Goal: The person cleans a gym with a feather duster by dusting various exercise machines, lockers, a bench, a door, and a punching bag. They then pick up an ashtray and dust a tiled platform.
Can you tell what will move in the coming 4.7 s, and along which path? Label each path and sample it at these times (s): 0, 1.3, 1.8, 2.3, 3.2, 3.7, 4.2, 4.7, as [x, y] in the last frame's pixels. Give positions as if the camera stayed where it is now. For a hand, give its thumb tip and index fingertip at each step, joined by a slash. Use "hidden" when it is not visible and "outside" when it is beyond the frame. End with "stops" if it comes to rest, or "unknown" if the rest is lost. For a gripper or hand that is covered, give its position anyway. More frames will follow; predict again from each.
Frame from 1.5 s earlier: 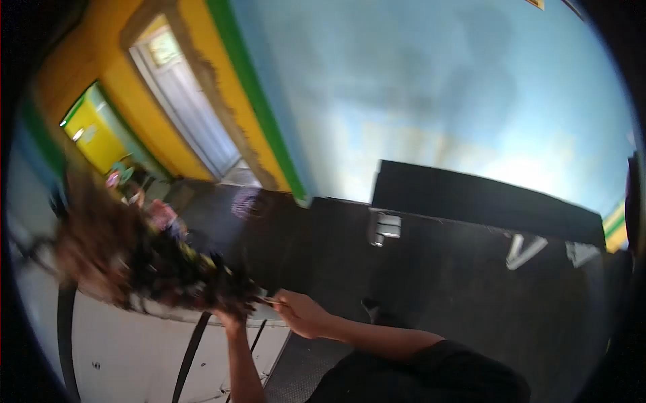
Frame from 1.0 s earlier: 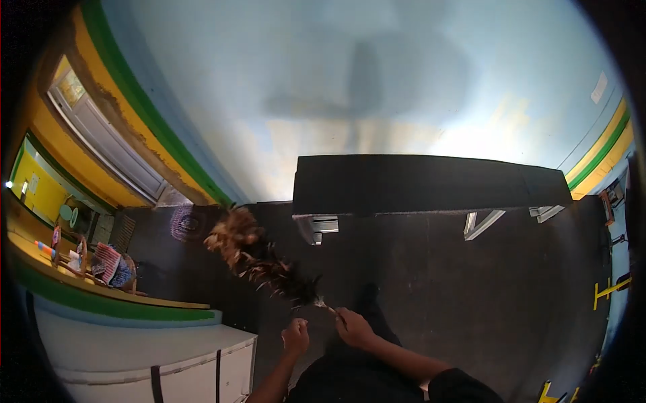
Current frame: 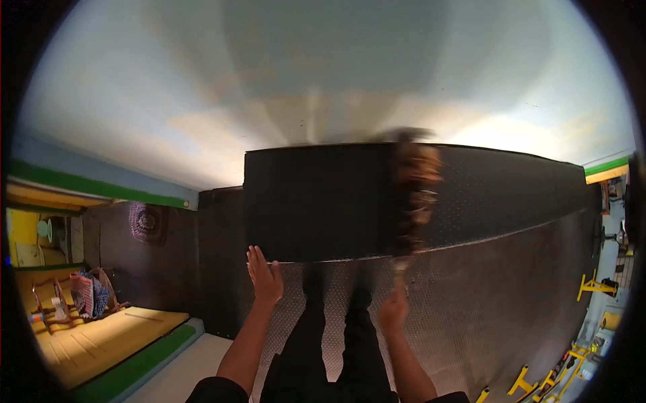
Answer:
brown feather duster: [414, 207] [513, 239] [440, 200] [480, 195] [502, 186] [540, 195] [568, 216] [573, 207]
left hand: [275, 263]/[255, 248] [391, 258]/[383, 232] [433, 265]/[427, 242] [460, 257]/[457, 236] [499, 225]/[500, 217] [524, 233]/[526, 219] [533, 233]/[526, 214] [551, 217]/[546, 202]
right hand: [387, 294]/[389, 284] [476, 279]/[477, 276] [461, 264]/[460, 253] [485, 269]/[485, 259] [513, 245]/[513, 234] [537, 248]/[536, 241] [553, 245]/[553, 243] [563, 233]/[562, 231]

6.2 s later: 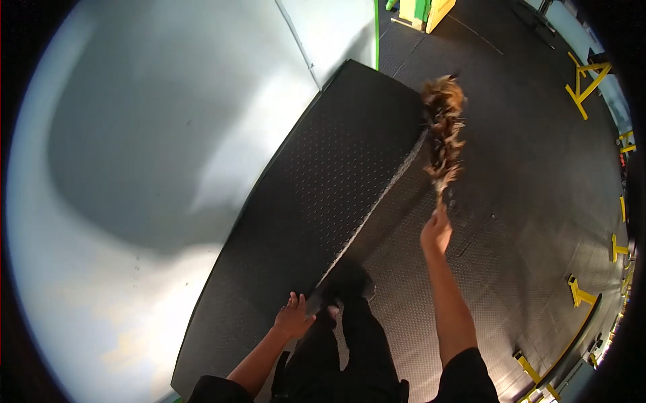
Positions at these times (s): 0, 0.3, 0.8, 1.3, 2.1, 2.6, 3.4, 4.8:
brown feather duster: [444, 139] [286, 248] [441, 84] [421, 111] [522, 103] [493, 69] outside hidden
left hand: [314, 316]/[301, 295] [325, 286]/[323, 275] [333, 213]/[331, 205] [368, 190]/[363, 188] [442, 125]/[434, 135] [445, 42]/[440, 45] outside unknown
right hand: [427, 222]/[426, 220] [365, 278]/[359, 265] [448, 148]/[449, 142] [453, 178]/[450, 170] [528, 149]/[527, 150] [511, 82]/[515, 87] outside unknown

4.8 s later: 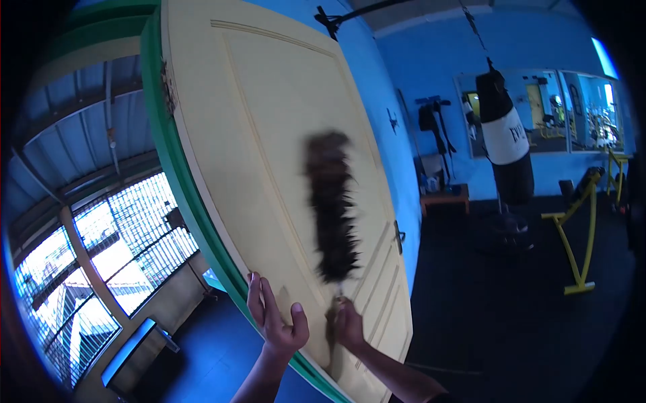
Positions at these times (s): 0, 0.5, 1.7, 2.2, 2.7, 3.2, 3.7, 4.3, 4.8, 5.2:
brown feather duster: [333, 217] [327, 86] [345, 62] [267, 230] [318, 323] [394, 261] [403, 256] [377, 337] [370, 383] [356, 376]
left hand: [293, 305]/[263, 279] [288, 243]/[268, 210] [293, 245]/[280, 220] [297, 240]/[283, 213] [314, 307]/[301, 292] [308, 312]/[300, 302] [308, 312]/[297, 305] [312, 320]/[309, 311] [343, 395]/[350, 378] outside/[345, 397]
right hand: [342, 308]/[337, 302] [331, 165]/[330, 150] [356, 109]/[352, 110] [350, 281]/[348, 284] [374, 355]/[371, 357] [393, 313]/[389, 322] [401, 301]/[398, 309] [368, 391]/[367, 398] outside outside

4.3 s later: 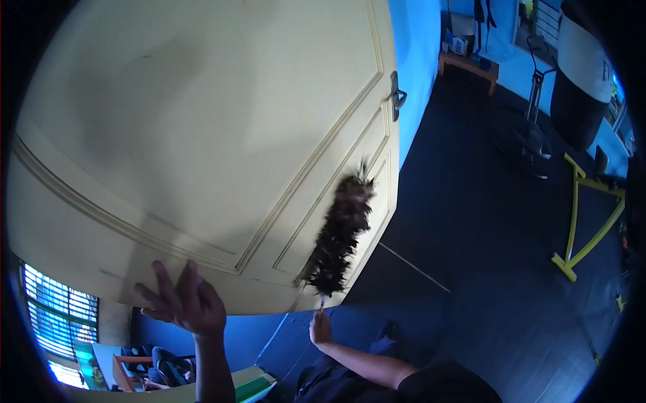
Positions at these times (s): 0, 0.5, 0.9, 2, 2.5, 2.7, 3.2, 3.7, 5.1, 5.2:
brown feather duster: [340, 237] [326, 288] [309, 281] [315, 222] [341, 285] [373, 196] [369, 223] [383, 210] [328, 227] [349, 220]
left hand: [194, 280]/[190, 264] [273, 331]/[282, 314] [275, 337]/[282, 324] [291, 293]/[295, 288] [315, 288]/[318, 281] [324, 281]/[328, 274] [346, 275]/[350, 268] [372, 241]/[373, 235] [337, 229]/[325, 216] [353, 226]/[343, 212]
right hand: [313, 312]/[312, 319] [288, 342]/[288, 347] [283, 342]/[279, 343] [301, 280]/[296, 286] [324, 295]/[321, 298] [351, 234]/[355, 230] [351, 242]/[351, 240] [375, 226]/[372, 225] [368, 282]/[367, 278] [397, 274]/[397, 272]

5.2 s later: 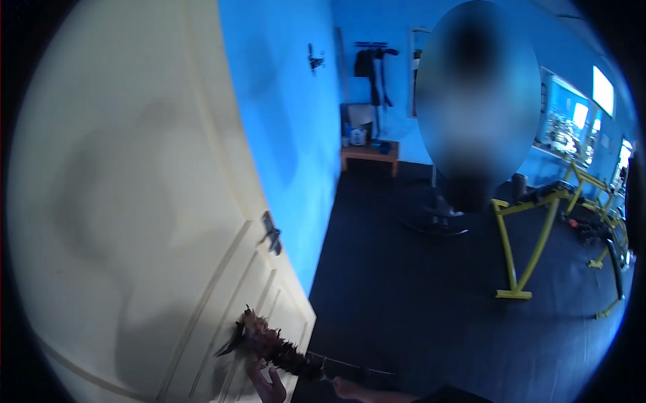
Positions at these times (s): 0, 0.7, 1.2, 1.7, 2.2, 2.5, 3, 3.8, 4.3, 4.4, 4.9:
brown feather duster: [277, 351] [525, 208] [510, 158] [515, 113] [507, 112] [502, 152] [496, 109] [467, 184] [446, 47] [434, 73] [435, 105]
black and white Everlast punching bag: [472, 119] [472, 119] [472, 113] [467, 112] [458, 107] [457, 108] [451, 110] [467, 108] [466, 106] [470, 109] [478, 119]
left hand: [273, 371]/[262, 361] [441, 250]/[432, 222] [489, 168]/[479, 135] [486, 158]/[470, 131] [481, 146]/[455, 127] [472, 135]/[450, 126] [460, 136]/[446, 130] [449, 136]/[445, 130] [448, 158]/[441, 152] [457, 163]/[446, 154] [489, 211]/[485, 201]
right hand: [334, 385]/[334, 383] [508, 267]/[505, 264] [500, 215]/[499, 211] [519, 195]/[514, 190] [519, 184]/[516, 179] [517, 168]/[512, 169] [519, 147]/[515, 150] [507, 218]/[505, 209] [520, 85]/[508, 67] [502, 102]/[490, 85] [499, 117]/[491, 106]

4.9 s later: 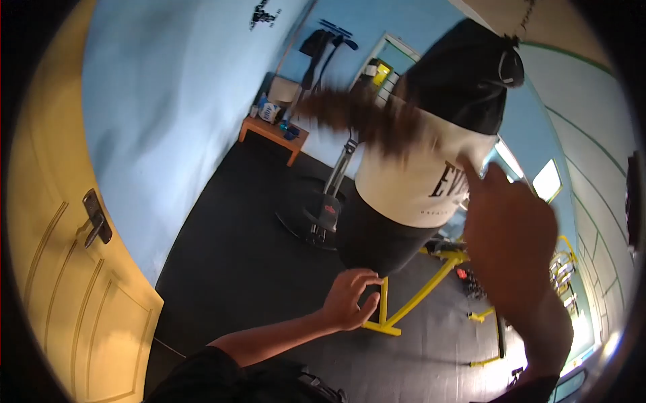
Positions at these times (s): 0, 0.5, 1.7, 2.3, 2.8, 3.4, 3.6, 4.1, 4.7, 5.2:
brown feather duster: [371, 121] [406, 132] [440, 173] [306, 312] outside outside hidden hidden hidden hidden
black and white Everlast punching bag: [424, 166] [438, 122] [408, 172] [394, 159] [394, 159] hidden hidden hidden hidden hidden
left hand: [380, 297]/[380, 281] [342, 222]/[330, 212] [362, 264]/[334, 248] [300, 329]/[299, 330] outside unknown
right hand: [482, 205]/[477, 178] [441, 230]/[434, 210] [426, 300]/[446, 268] [353, 354]/[347, 342] outside outside outside unknown

